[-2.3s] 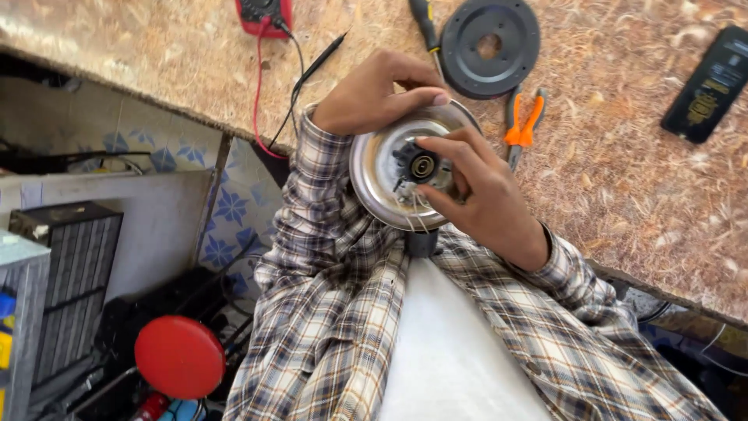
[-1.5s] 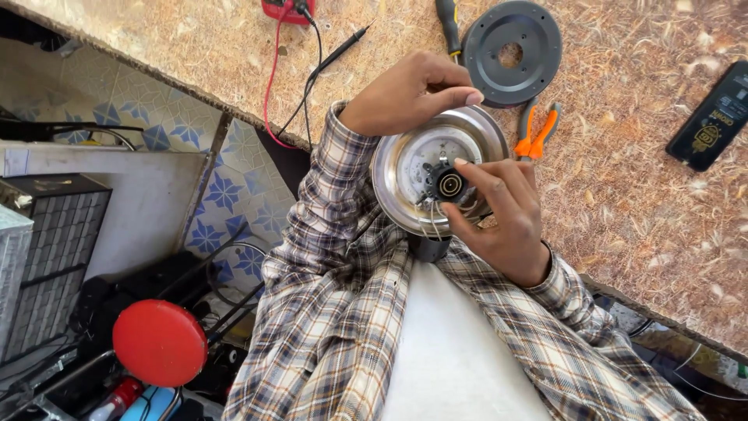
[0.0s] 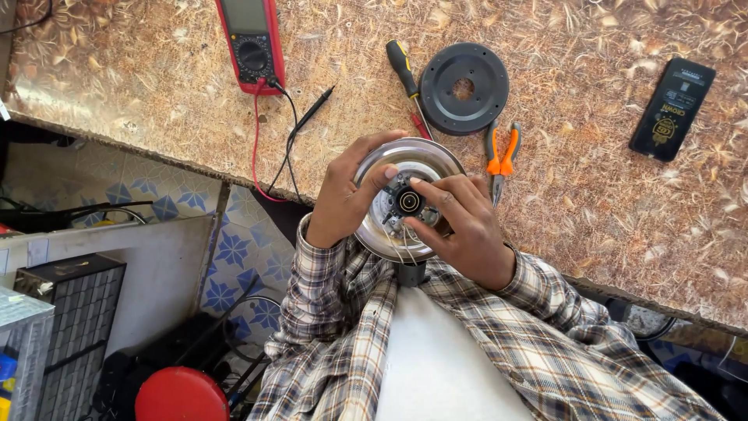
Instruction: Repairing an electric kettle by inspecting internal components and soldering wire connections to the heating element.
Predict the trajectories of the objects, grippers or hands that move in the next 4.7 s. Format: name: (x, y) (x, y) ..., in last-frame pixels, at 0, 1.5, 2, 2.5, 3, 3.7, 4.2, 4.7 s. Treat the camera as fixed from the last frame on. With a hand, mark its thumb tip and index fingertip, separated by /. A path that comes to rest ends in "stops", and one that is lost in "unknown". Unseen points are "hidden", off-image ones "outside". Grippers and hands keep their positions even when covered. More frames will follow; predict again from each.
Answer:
left hand: (396, 167)/(404, 133) (380, 166)/(405, 135) (379, 164)/(401, 134) (383, 165)/(401, 133) (381, 160)/(399, 127) (380, 169)/(403, 141) (381, 173)/(405, 144) (377, 166)/(403, 138)
right hand: (409, 217)/(411, 180) (414, 220)/(415, 182) (412, 222)/(410, 192) (409, 218)/(408, 189) (404, 216)/(406, 190) (427, 226)/(418, 204) (426, 227)/(418, 213) (422, 226)/(411, 209)

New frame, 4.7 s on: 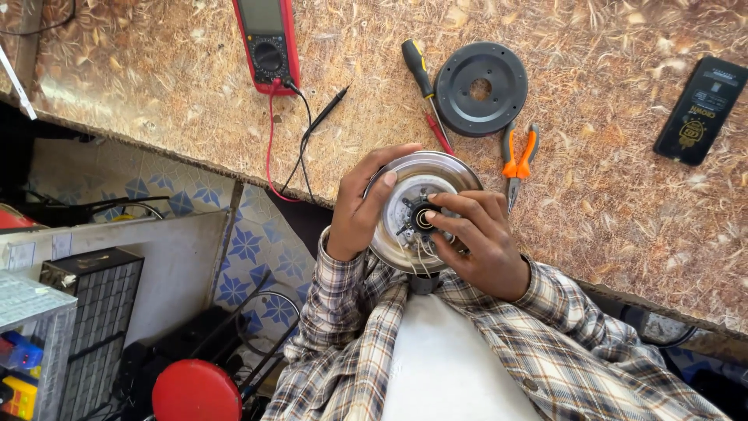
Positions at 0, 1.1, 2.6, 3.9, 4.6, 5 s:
stainless steel electric kettle: (423, 212) (428, 211) (429, 208) (375, 207) (325, 258) (377, 209)
left hand: (391, 171)/(417, 143) (410, 239)/(423, 190) (427, 246)/(427, 195) (313, 235)/(337, 213) (238, 301)/(270, 284) (311, 215)/(339, 211)
right hand: (435, 230)/(425, 213) (453, 218)/(429, 210) (441, 220)/(430, 210) (419, 262)/(419, 177) (395, 304)/(368, 224) (438, 232)/(425, 167)

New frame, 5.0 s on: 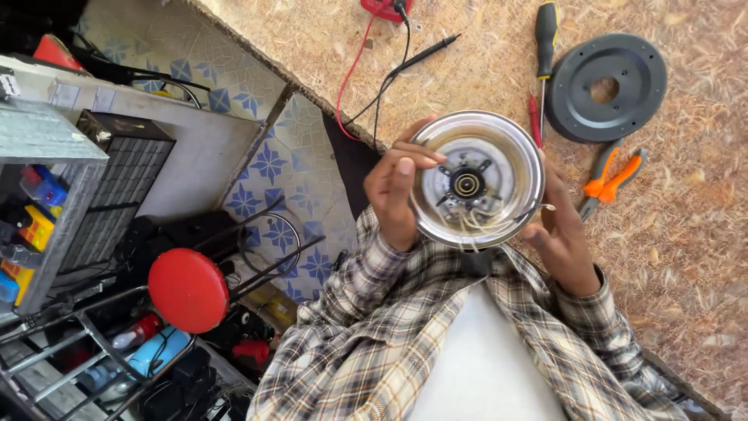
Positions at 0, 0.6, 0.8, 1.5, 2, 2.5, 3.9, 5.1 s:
stainless steel electric kettle: (475, 180) (550, 188) (550, 188) (541, 189) (528, 190) (524, 191) (514, 197) (515, 194)
left hand: (407, 161)/(435, 168) (507, 189)/(534, 181) (511, 189)/(534, 178) (519, 206)/(526, 177) (525, 217)/(524, 184) (524, 215)/(522, 172) unknown
right hand: (529, 229)/(537, 154) (574, 230)/(589, 182) (558, 217)/(567, 172) (533, 220)/(549, 184) (597, 203)/(599, 187) (523, 212)/(523, 191) (517, 206)/(520, 195) (519, 207)/(518, 194)

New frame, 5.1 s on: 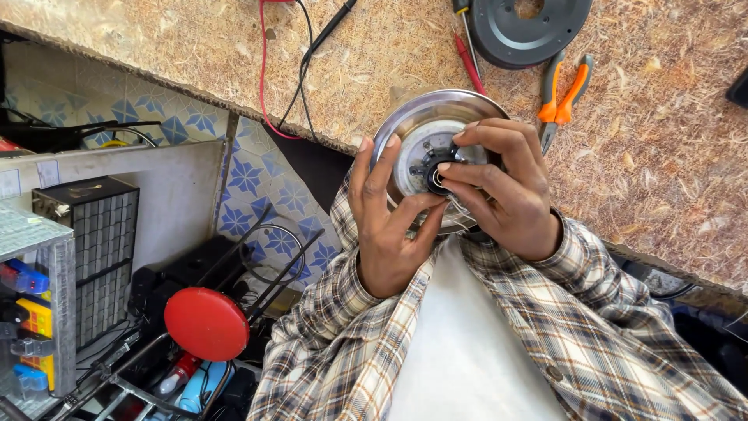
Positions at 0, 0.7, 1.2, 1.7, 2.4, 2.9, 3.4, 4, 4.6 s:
stainless steel electric kettle: (442, 161) (449, 161) (453, 166) (444, 174) (461, 167) (458, 156) (452, 155) stops
left hand: (448, 201)/(438, 196) (446, 189)/(440, 149) (459, 193)/(454, 155) (454, 203)/(443, 166) (467, 194)/(457, 157) (465, 186)/(457, 150) (448, 185)/(454, 146) stops
right hand: (446, 177)/(441, 163) (456, 175)/(448, 159) (535, 151)/(526, 138) (530, 105)/(534, 93) (496, 139)/(490, 124) (534, 121)/(535, 109) (503, 204)/(476, 191) (479, 206)/(464, 195) (490, 201)/(468, 194)

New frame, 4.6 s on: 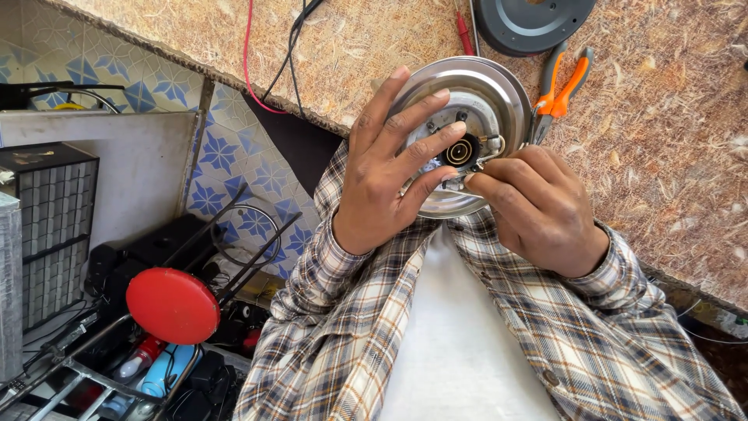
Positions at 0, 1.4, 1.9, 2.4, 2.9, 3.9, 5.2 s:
small metal tool: hidden hidden hidden hidden (457, 187) (472, 190) (474, 186)
right hand: (496, 189)/(471, 181) (486, 189)/(469, 181) (494, 178)/(479, 178) (487, 194)/(481, 193) (464, 202)/(465, 203) (473, 204)/(470, 202) (481, 195)/(479, 197)

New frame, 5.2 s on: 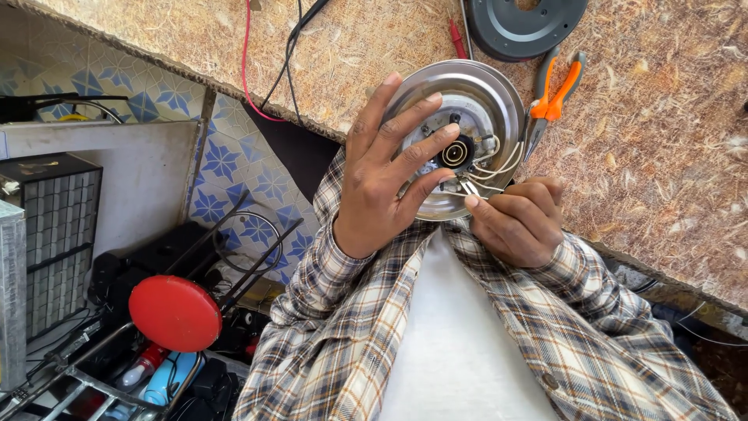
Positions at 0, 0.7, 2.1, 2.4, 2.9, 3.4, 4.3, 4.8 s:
stainless steel electric kettle: (451, 141) (450, 142) (454, 137) (450, 138) (449, 141) (446, 143) (436, 163) (440, 166)
small metal tool: (470, 188) (467, 189) (499, 201) (495, 205) (548, 142) (596, 85) hidden hidden
black multimeter probe: (310, 14) (310, 14) (310, 14) (310, 14) (310, 14) (310, 14) (310, 14) (274, 50)
left hand: (451, 171)/(457, 129) (448, 173)/(456, 131) (455, 169)/(461, 123) (452, 172)/(459, 126) (452, 171)/(457, 126) (451, 176)/(449, 128) (381, 166)/(367, 104) (373, 157)/(372, 94)
right hand: (476, 197)/(474, 199) (477, 204)/(471, 204) (523, 189)/(500, 193) (509, 190)/(488, 193) (492, 221)/(485, 203) (630, 80)/(616, 89) outside (295, 19)/(274, 20)

